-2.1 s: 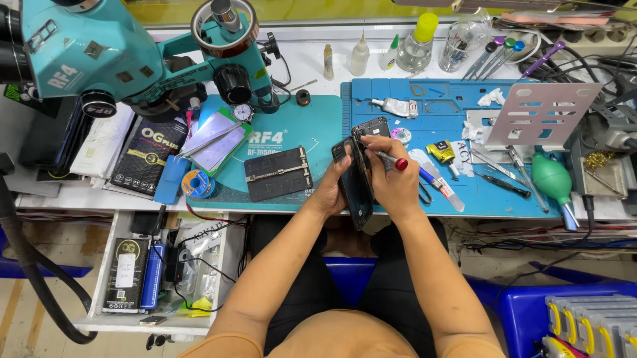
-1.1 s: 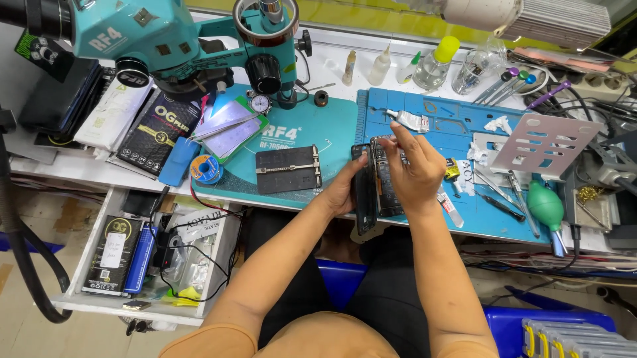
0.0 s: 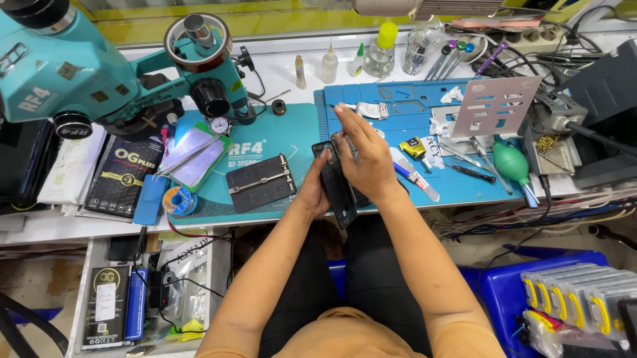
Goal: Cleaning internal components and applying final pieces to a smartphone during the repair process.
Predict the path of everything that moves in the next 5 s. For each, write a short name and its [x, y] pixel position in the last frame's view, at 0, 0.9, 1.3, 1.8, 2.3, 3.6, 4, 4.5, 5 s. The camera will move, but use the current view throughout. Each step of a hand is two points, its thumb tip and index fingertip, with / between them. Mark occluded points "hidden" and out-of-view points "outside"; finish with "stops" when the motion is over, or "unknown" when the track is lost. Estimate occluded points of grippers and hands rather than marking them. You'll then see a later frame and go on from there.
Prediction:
black smartphone with removable back cover: [338, 183] [350, 166] [346, 159] [350, 169] [353, 171] [372, 219] [352, 239] [326, 232] [327, 214]
left hand: [326, 143]/[348, 157] [313, 145]/[337, 147] [313, 147]/[336, 136] [331, 155]/[336, 154] [333, 157]/[337, 152] [364, 201]/[366, 196] [344, 201]/[345, 215] [304, 204]/[314, 217] [292, 196]/[319, 188]
right hand: [340, 132]/[334, 108] [393, 124]/[400, 102] [347, 203]/[349, 190] [368, 191]/[381, 173] [380, 192]/[384, 176] [393, 184]/[386, 195] [361, 208]/[362, 220] [344, 244]/[336, 224] [352, 233]/[352, 221]

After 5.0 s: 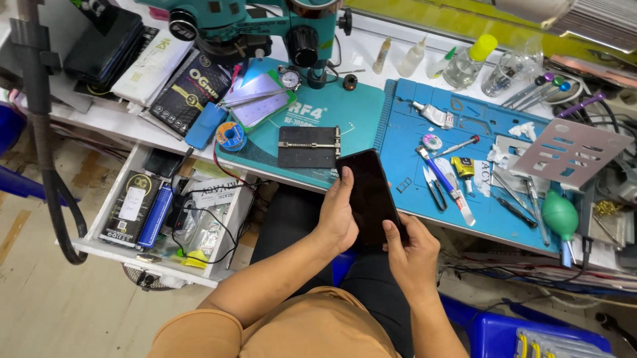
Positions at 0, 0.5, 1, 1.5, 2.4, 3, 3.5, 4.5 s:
black smartphone with removable back cover: [369, 198] [374, 197] [386, 217] [389, 226] [391, 224] [393, 215] [408, 204] [414, 232]
left hand: [345, 168]/[370, 172] [350, 185]/[366, 185] [375, 201]/[387, 190] [381, 199]/[398, 212] [386, 204]/[397, 197] [390, 188]/[401, 191] [386, 181]/[383, 174] [404, 218]/[412, 216]
right hand: [387, 224]/[388, 214] [397, 219]/[397, 219] [403, 209]/[406, 214] [418, 210]/[400, 220] [417, 212]/[407, 221] [447, 209]/[423, 198] [437, 231]/[446, 227] [429, 248]/[432, 234]

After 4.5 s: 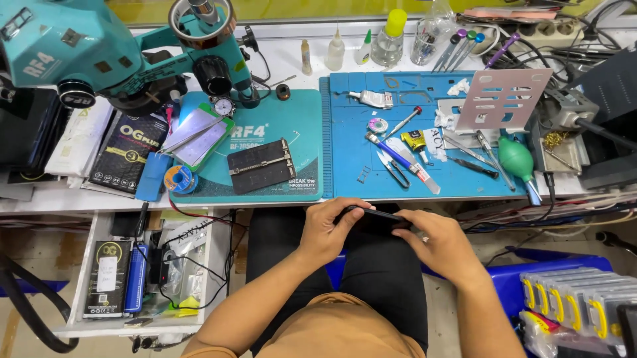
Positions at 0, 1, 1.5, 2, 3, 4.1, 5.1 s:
dark glossy smartphone: [24, 131] [24, 131] [24, 131] [24, 131] [31, 120] [10, 129] [10, 129]
left hand: [359, 210]/[368, 206] [315, 239]/[323, 231] [339, 250]/[344, 241] [378, 290]/[390, 271] [52, 149]/[24, 142] [100, 142]/[57, 123] [101, 140]/[68, 129]

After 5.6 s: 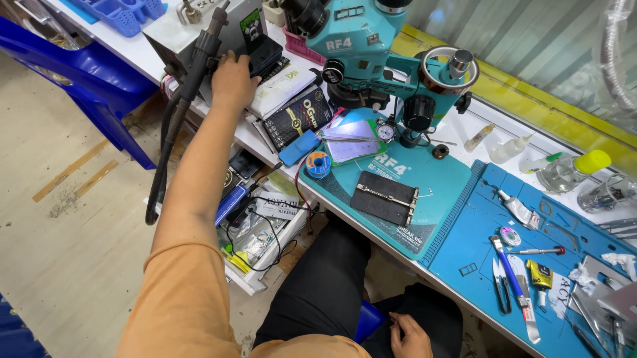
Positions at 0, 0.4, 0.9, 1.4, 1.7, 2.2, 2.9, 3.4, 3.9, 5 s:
cracked black smartphone with green sticker: hidden hidden hidden hidden hidden hidden hidden [264, 72] [364, 235] [439, 260]
dark glossy smartphone: [259, 55] [262, 53] [262, 54] [261, 53] [261, 51] [264, 54] [266, 54] [271, 64] [374, 228] [262, 69]
left hand: [258, 78]/[246, 60] [256, 76]/[247, 63] [260, 77]/[246, 53] [258, 63]/[245, 50] [259, 59]/[244, 49] [260, 73]/[245, 52] [263, 76]/[244, 47] [267, 91]/[245, 60] [354, 260]/[353, 216] [254, 90]/[236, 64]
right hand: [396, 323]/[389, 313] [396, 323]/[388, 312] [395, 324]/[388, 313] [397, 324]/[389, 315] [396, 324]/[389, 314] [396, 324]/[389, 316] [396, 325]/[389, 315] [393, 319]/[385, 312] [378, 244]/[350, 218] [471, 263]/[432, 233]

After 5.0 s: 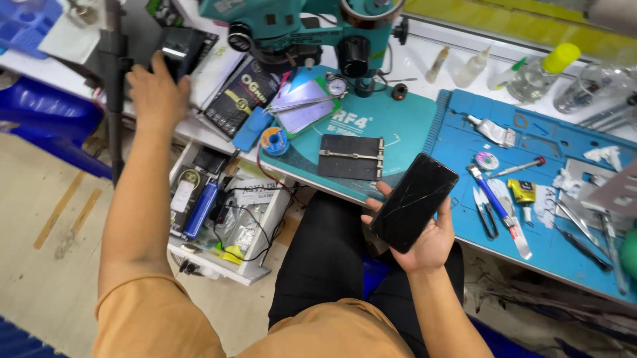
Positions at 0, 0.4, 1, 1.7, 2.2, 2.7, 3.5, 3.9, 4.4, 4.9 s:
black smartphone with removable back cover: hidden outside outside outside outside outside [499, 191] [417, 172] [432, 223] [435, 227]
cracked black smartphone with green sticker: [413, 203] [422, 206] [414, 211] [402, 212] [449, 149] [442, 153] [456, 167] stops
dark glossy smartphone: [179, 52] [195, 49] [192, 67] stops
left hand: [186, 77]/[156, 54] [190, 66]/[164, 46] [223, 95]/[208, 77] [400, 225]/[408, 201] [418, 171]/[448, 144] [438, 175]/[461, 149] [495, 201]/[499, 167] [413, 160]/[421, 149] [428, 222]/[420, 212] [428, 231]/[420, 222]
right hand: [447, 197]/[401, 177] [454, 198]/[417, 174] [448, 205]/[408, 184] [425, 232]/[435, 209] outside outside [478, 201]/[509, 180] [472, 202]/[470, 199] [464, 203]/[467, 200] [461, 213]/[468, 206]

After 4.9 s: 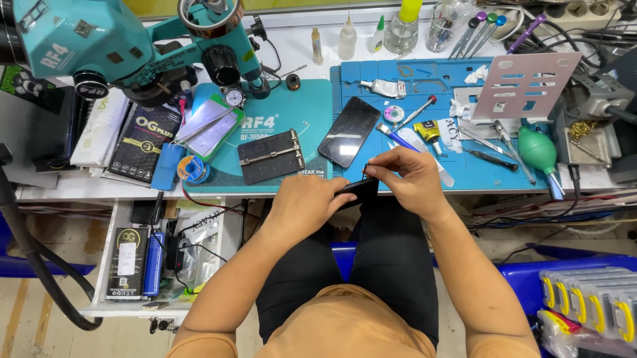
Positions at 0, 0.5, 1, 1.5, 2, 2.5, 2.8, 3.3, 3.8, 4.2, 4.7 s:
black smartphone with removable back cover: [350, 191] [358, 192] [360, 197] [363, 196] [358, 193] [390, 186] [393, 192] [383, 197] [380, 202] [380, 194] [416, 168]
small black SIM tray: [365, 172] [369, 172] [371, 182] [374, 178] [396, 174] [417, 166] [420, 166] [395, 176] [392, 184] hidden hidden
left hand: [348, 197]/[342, 192] [352, 196]/[347, 192] [355, 204]/[351, 198] [359, 201]/[355, 193] [352, 201]/[351, 191] [382, 193]/[379, 183] [387, 196]/[382, 186] [377, 200]/[373, 190] [376, 203]/[372, 194] [373, 195]/[368, 187] [411, 167]/[407, 163]
right hand: [368, 170]/[371, 162] [369, 171]/[371, 164] [372, 179]/[370, 182] [379, 176]/[380, 166] [403, 160]/[397, 160] [425, 157]/[423, 151] [421, 166]/[429, 153] [407, 170]/[398, 164] [400, 176]/[391, 178] [391, 195]/[381, 182] [429, 165]/[434, 148]

